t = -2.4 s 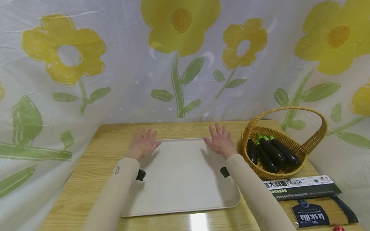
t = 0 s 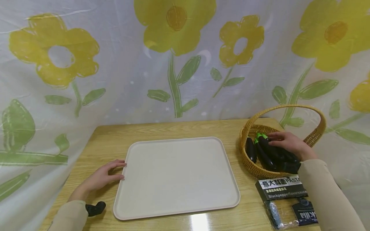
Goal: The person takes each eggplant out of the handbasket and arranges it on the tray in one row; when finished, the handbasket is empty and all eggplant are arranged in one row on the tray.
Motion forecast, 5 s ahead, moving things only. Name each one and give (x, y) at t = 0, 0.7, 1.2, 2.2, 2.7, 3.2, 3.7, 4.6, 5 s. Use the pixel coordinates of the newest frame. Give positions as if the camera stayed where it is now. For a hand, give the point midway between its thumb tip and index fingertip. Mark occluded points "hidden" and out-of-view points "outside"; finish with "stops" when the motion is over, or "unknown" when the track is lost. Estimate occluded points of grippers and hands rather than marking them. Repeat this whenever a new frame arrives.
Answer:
dark eggplant with green stem: (270, 149) (269, 150) (269, 150) (266, 145) (266, 151) (263, 167) (237, 169) (171, 164) (155, 164)
right hand: (261, 139) (257, 146) (256, 147) (253, 139) (253, 145) (250, 162) (226, 166) (162, 162) (147, 160)

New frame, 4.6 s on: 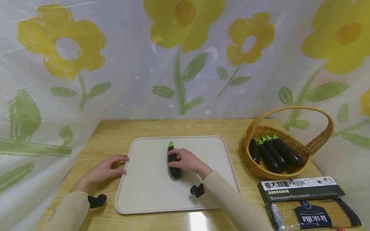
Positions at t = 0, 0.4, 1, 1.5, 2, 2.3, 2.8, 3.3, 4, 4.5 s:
dark eggplant with green stem: (173, 162) (158, 160) (154, 162) stops
right hand: (165, 159) (150, 156) (146, 158) (147, 157) (148, 158) (151, 156) (183, 147) (243, 139) (285, 131) (280, 137)

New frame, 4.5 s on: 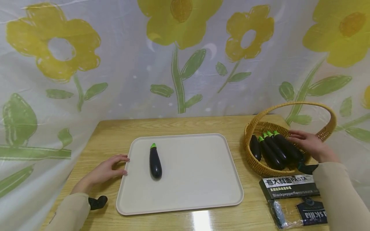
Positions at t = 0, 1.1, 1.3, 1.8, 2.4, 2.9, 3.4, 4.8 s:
dark eggplant with green stem: (289, 148) (289, 148) (289, 148) (286, 148) (287, 145) (284, 143) (280, 146) (240, 164)
right hand: (281, 133) (277, 136) (277, 137) (272, 139) (275, 135) (273, 132) (268, 136) (227, 155)

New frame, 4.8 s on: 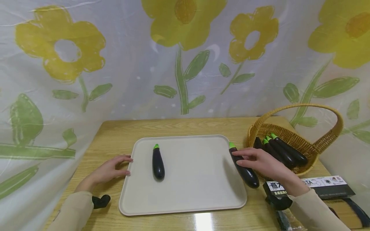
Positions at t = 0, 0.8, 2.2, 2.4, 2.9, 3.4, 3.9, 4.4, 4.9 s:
dark eggplant with green stem: (244, 166) (192, 162) (171, 162) stops
right hand: (230, 156) (181, 155) (162, 156) (161, 156) (161, 156) (163, 155) (187, 154) (227, 151) (276, 131)

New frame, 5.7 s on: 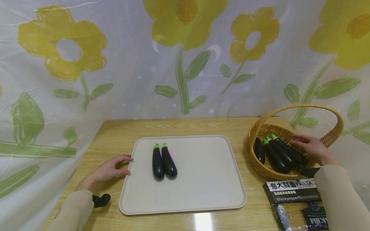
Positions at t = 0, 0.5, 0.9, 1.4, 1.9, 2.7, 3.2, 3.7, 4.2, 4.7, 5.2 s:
dark eggplant with green stem: (291, 150) (291, 150) (291, 150) (287, 152) (288, 153) (288, 149) (283, 151) (277, 166) (259, 172) (233, 168) (209, 162)
right hand: (286, 138) (284, 137) (282, 140) (278, 147) (276, 149) (276, 145) (271, 146) (265, 162) (249, 169) (224, 164) (200, 159)

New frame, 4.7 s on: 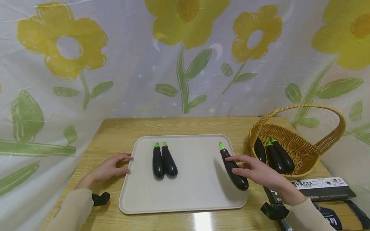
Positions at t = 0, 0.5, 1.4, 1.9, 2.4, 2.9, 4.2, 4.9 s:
dark eggplant with green stem: (234, 168) (209, 162) (184, 159) (182, 157) stops
right hand: (224, 164) (200, 158) (176, 157) (174, 154) (172, 155) (171, 154) (194, 149) (263, 140)

